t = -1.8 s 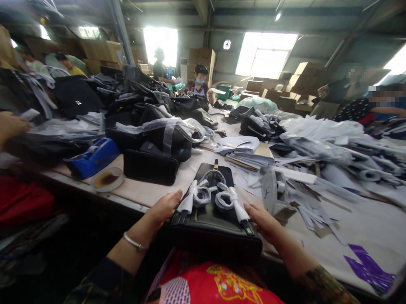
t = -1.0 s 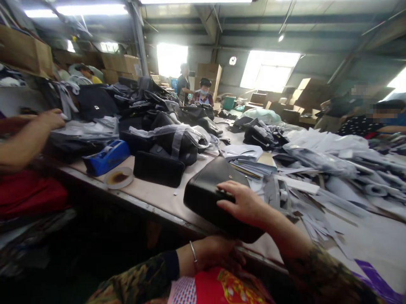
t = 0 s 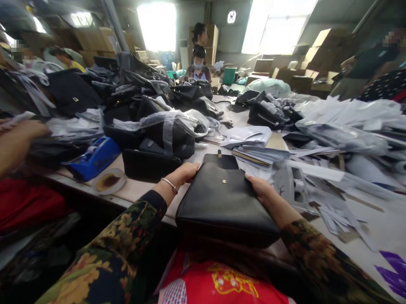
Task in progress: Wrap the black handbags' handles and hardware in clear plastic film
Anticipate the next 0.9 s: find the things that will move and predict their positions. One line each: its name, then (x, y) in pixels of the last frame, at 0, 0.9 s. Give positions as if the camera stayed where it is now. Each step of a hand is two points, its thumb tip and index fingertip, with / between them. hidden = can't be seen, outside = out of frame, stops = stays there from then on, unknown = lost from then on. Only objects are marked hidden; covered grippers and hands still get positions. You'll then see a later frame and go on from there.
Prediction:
left hand: (206, 163)/(202, 175) (210, 178)/(213, 169)
right hand: (242, 174)/(240, 180) (235, 180)/(238, 181)

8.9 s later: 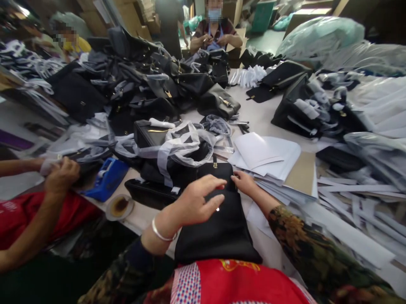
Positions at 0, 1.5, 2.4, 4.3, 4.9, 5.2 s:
black leather handbag: (214, 224) (217, 169) stops
right hand: (232, 177)/(231, 174) (271, 169)/(268, 172) (271, 159)/(262, 153) (272, 158)/(265, 161) (282, 116)/(276, 118) (294, 95)/(281, 102)

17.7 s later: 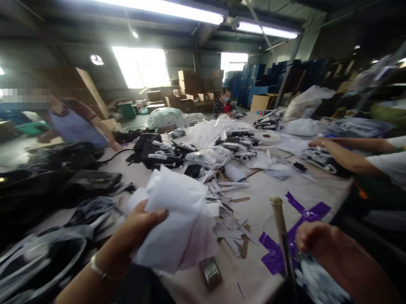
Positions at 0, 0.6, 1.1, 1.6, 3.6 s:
bunch of white wrapping sheets: (176, 221) (204, 222) (170, 249) (178, 265) (159, 289)
left hand: (169, 213)/(174, 203) (168, 268)/(166, 258) (145, 234)/(157, 228) (153, 247)/(169, 248) (162, 255)/(166, 220)
right hand: (326, 227)/(304, 231) (253, 206)/(225, 207) (264, 212)/(227, 205) (199, 212)/(177, 226) (173, 242)/(167, 237)

